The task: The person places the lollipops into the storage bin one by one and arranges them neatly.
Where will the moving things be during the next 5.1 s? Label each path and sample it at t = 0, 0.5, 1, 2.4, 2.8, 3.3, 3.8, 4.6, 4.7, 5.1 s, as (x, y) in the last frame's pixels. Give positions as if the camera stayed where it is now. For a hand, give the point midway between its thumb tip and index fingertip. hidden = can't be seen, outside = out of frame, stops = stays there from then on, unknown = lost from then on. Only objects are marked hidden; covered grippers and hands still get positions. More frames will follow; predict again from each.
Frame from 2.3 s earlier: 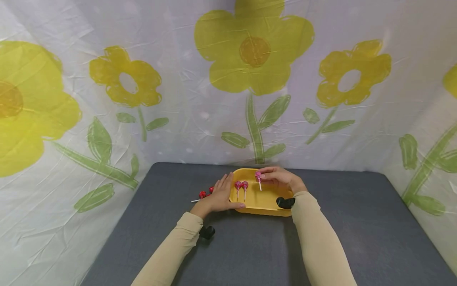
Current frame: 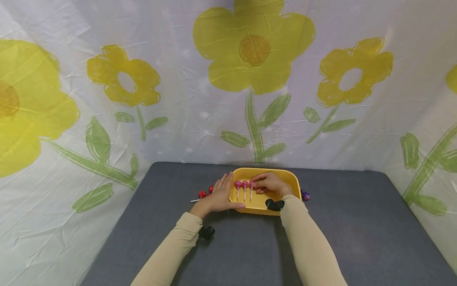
right hand: (247, 183) (247, 183) (247, 182) (246, 180) (246, 176) (253, 172) (265, 172) (285, 173) (286, 174) (292, 178)

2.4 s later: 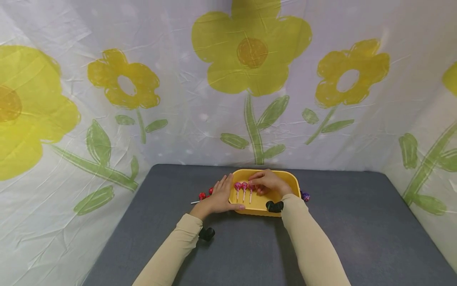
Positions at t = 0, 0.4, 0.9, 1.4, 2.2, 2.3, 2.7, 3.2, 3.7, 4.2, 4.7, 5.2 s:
right hand: (245, 181) (245, 177) (253, 173) (265, 173) (284, 174) (286, 175) (292, 178) (297, 183) (301, 185) (301, 191) (300, 194) (299, 195)

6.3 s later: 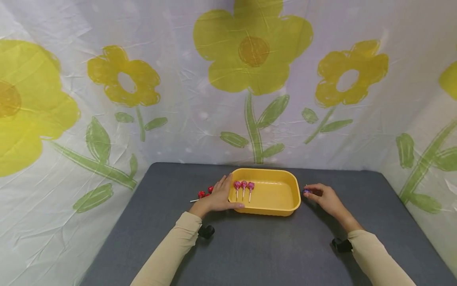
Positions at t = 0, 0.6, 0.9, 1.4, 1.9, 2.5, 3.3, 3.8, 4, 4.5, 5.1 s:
purple lollipop: (306, 193) (309, 188) (309, 188) (310, 190) (309, 194) (309, 193) (310, 185) (308, 178) (306, 177) (300, 169) (287, 164)
right hand: (299, 191) (301, 187) (302, 185) (301, 183) (300, 189) (302, 189) (303, 181) (301, 173) (299, 171) (293, 164) (281, 159)

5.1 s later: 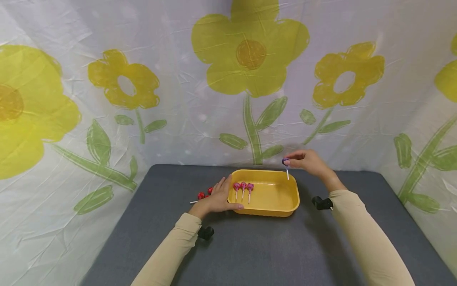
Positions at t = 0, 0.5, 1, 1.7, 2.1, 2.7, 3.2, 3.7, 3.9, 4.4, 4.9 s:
purple lollipop: (286, 164) (278, 163) (272, 164) (265, 171) (263, 175) (261, 177) (261, 175) (259, 180) stops
right hand: (280, 160) (273, 157) (267, 159) (261, 165) (259, 168) (257, 171) (257, 170) (254, 175) (253, 177) stops

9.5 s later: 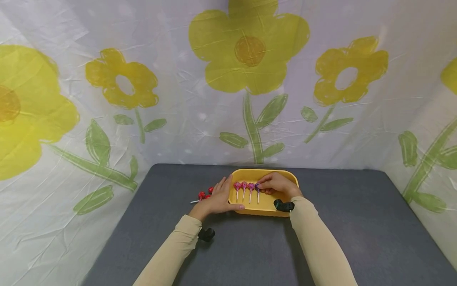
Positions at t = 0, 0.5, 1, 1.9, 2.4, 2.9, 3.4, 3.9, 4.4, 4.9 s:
right hand: (253, 185) (253, 185) (253, 184) (267, 175) (286, 189) stops

